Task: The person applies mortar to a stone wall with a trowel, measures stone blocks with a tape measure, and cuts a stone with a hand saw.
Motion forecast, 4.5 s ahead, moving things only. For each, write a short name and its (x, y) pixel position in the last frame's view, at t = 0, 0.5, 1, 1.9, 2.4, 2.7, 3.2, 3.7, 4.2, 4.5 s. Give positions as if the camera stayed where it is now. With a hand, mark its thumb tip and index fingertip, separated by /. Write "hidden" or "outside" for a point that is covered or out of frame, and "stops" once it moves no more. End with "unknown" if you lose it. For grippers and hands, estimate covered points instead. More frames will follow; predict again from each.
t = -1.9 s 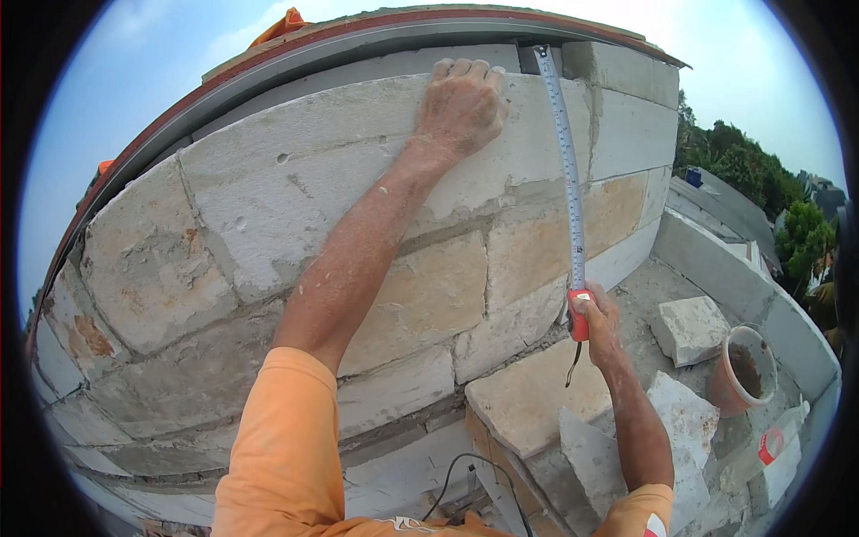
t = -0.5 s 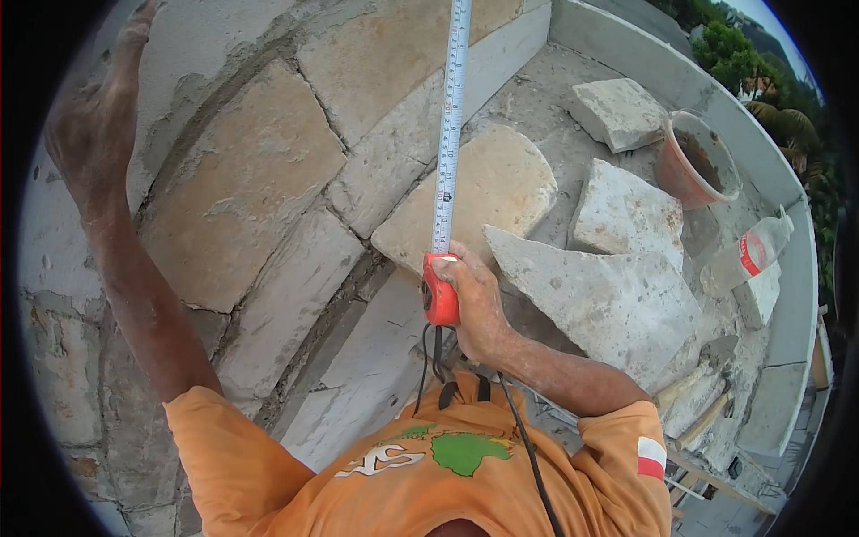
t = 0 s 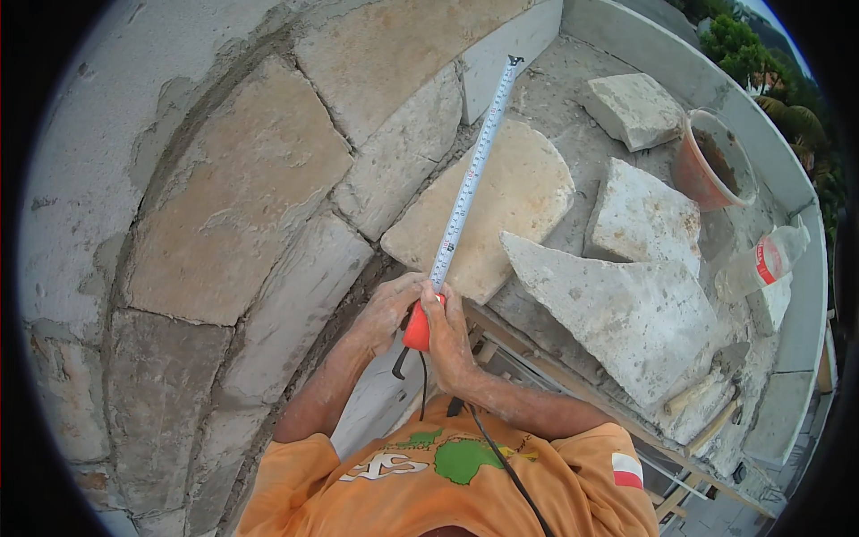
red tape measure: (421, 324) (384, 326) (363, 290) (368, 292) (359, 308) (361, 309) stops
left hand: (425, 282)/(438, 285) (406, 288)/(415, 291) (391, 255)/(394, 267) (388, 254)/(389, 267) (376, 271)/(379, 285) (375, 273)/(377, 285) (377, 270)/(380, 284) (378, 269)/(380, 281) (375, 275)/(385, 274) (378, 274)/(389, 270)
right hand: (429, 289)/(427, 285) (392, 311)/(404, 292) (424, 299)/(434, 285) (437, 306)/(440, 300) (442, 304)/(447, 288) (444, 302)/(447, 291) (446, 297)/(451, 287) (452, 293)/(455, 284) (454, 286)/(454, 283) (477, 290)/(476, 281)

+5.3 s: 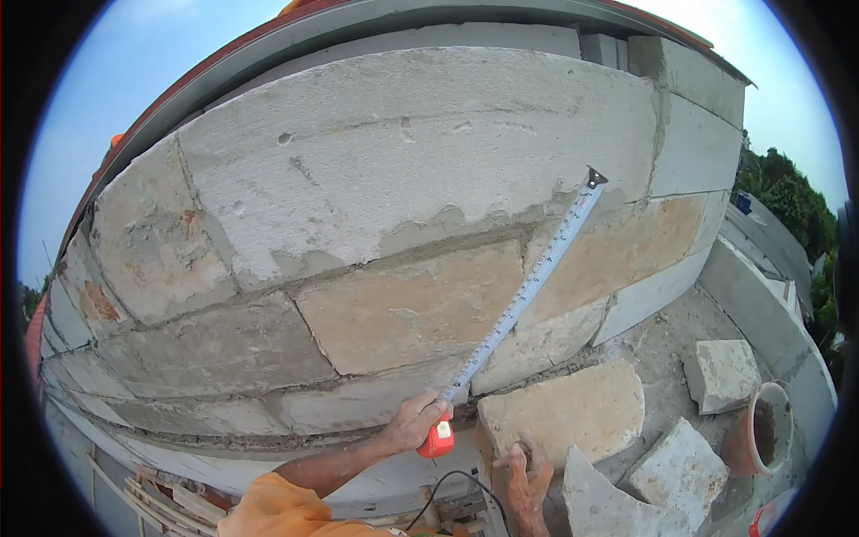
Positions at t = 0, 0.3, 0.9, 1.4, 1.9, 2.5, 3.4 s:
red tape measure: (436, 435) (427, 413) (416, 390) (449, 385) (498, 353) (510, 345) (515, 341)
left hand: (440, 404)/(448, 410) (413, 379)/(422, 363) (390, 356)/(397, 335) (430, 344)/(437, 324) (483, 310)/(490, 295) (492, 302)/(499, 291) (494, 298)/(502, 290)
right hand: (514, 448)/(518, 436) (493, 436)/(498, 420) (479, 433)/(485, 419) (479, 432)/(484, 419) (497, 428)/(501, 417) (505, 424)/(507, 416) (507, 424)/(509, 417)

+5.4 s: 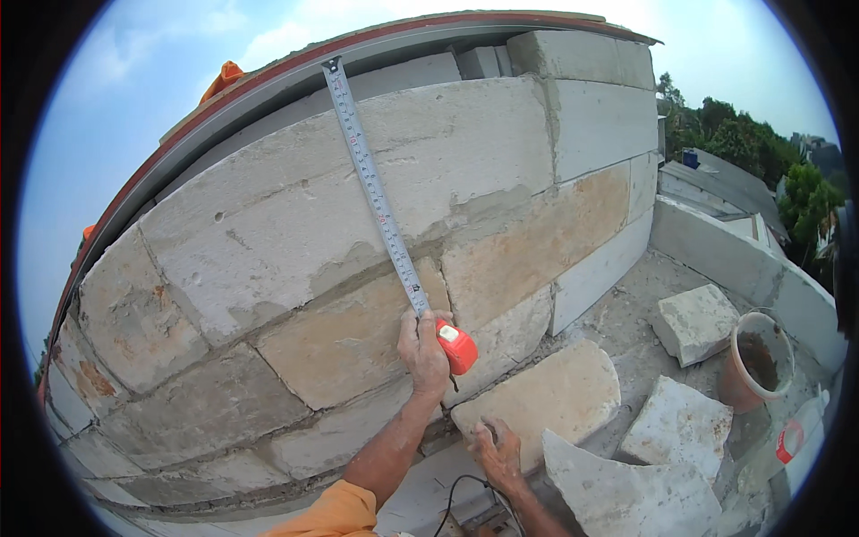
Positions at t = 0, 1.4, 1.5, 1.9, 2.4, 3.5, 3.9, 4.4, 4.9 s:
red tape measure: (455, 348) (505, 467) (514, 474) (524, 498) (520, 524) outside (543, 536) outside outside
left hand: (426, 314)/(435, 306) (507, 425)/(523, 416) (516, 430)/(534, 422) (543, 466)/(559, 465) (493, 446)/(498, 427) (465, 422)/(466, 418) (458, 433)/(452, 427) (548, 480)/(554, 469) (563, 483)/(568, 474)
right hand: (481, 427)/(485, 421) (466, 485)/(535, 447) (481, 495)/(545, 452) (497, 508)/(553, 468) (524, 528)/(542, 492) outside/(541, 523) outside/(550, 516) outside outside

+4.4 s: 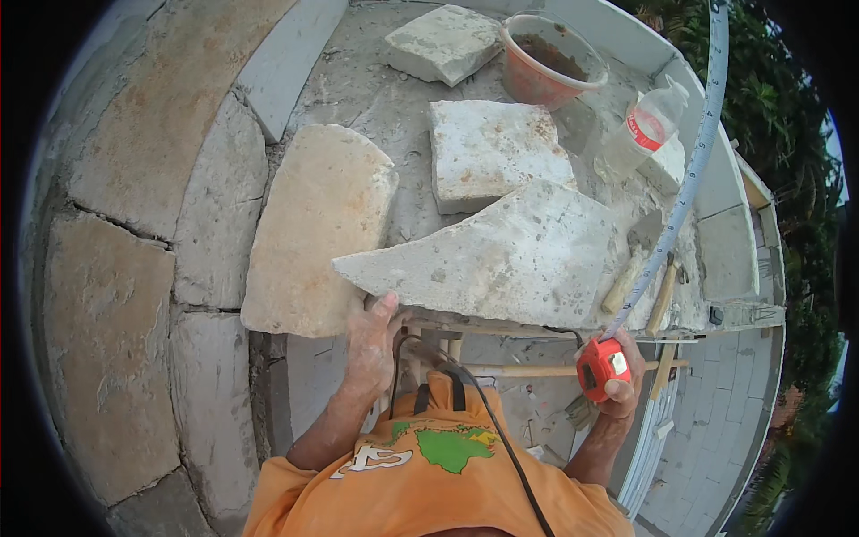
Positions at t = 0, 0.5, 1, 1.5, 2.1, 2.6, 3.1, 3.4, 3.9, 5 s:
red tape measure: (604, 369) (605, 344) (615, 325) (615, 224) (580, 282) (511, 321) (524, 321) stops
large gray triangular stone slab: (503, 258) (506, 262) (517, 214) (506, 139) (494, 123) stops
left hand: (395, 297)/(391, 274) (414, 283)/(410, 265) (418, 211)/(409, 194) (420, 97)/(419, 111) (252, 213)/(246, 198) (256, 310)/(249, 299) (245, 292)/(242, 280) (249, 290)/(253, 282) (252, 289)/(256, 286) (256, 290)/(248, 285)
right hand: (609, 386)/(601, 330) (621, 346)/(608, 308) (627, 330)/(614, 280) (629, 220)/(618, 180) (585, 286)/(573, 237) (510, 337)/(486, 310) (520, 338)/(502, 311) (518, 344)/(501, 315) (520, 340)/(500, 314) (517, 341)/(494, 313)

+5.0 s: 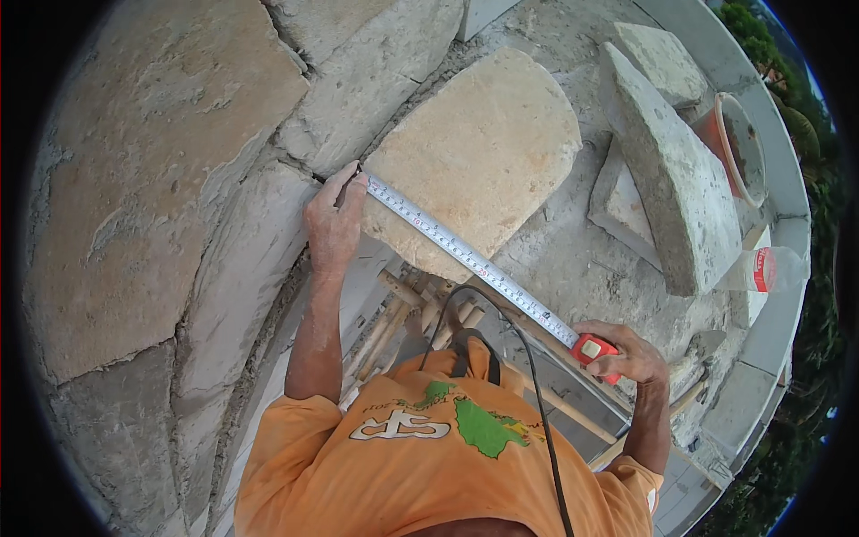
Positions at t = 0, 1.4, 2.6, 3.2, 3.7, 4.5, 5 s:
red tape measure: (597, 357) (569, 331) (547, 339) (547, 331) (543, 334) stops
left hand: (358, 180)/(347, 168) (365, 195)/(340, 175) (383, 194)/(359, 171) stops
right hand: (588, 372)/(574, 331) (561, 337)/(591, 288) (600, 261)/(603, 246) (433, 260)/(425, 235) (426, 255)/(420, 227) (408, 267)/(410, 261) (391, 307)/(390, 294)

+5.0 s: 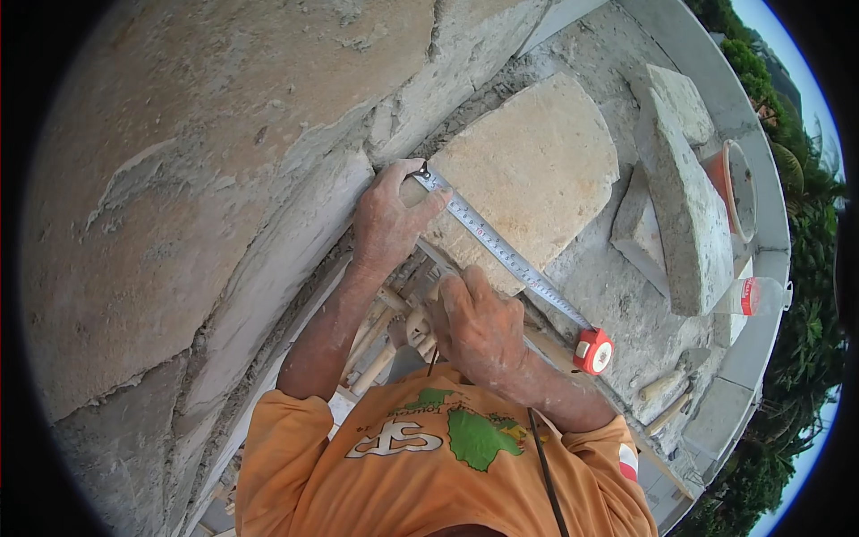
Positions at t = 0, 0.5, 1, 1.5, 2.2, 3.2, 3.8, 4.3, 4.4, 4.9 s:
red tape measure: (593, 352) (592, 345) (599, 348) (596, 351) (597, 350) (589, 347) (667, 343) (663, 278) stops
left hand: (448, 196)/(422, 170) (446, 196)/(419, 167) (448, 195)/(419, 167) (446, 195)/(417, 168) (447, 195)/(420, 168) (425, 185)/(402, 165) (505, 105)/(488, 94) (539, 70)/(525, 66) (537, 76)/(524, 71) (553, 91)/(544, 71)
right hand: (445, 315)/(451, 301) (470, 273)/(480, 259) (467, 272)/(474, 265) (443, 311)/(451, 294) (464, 277)/(472, 265) (556, 359)/(600, 324) (633, 351)/(675, 317) (651, 293)/(698, 271) (649, 290)/(698, 268) (643, 288)/(694, 270)

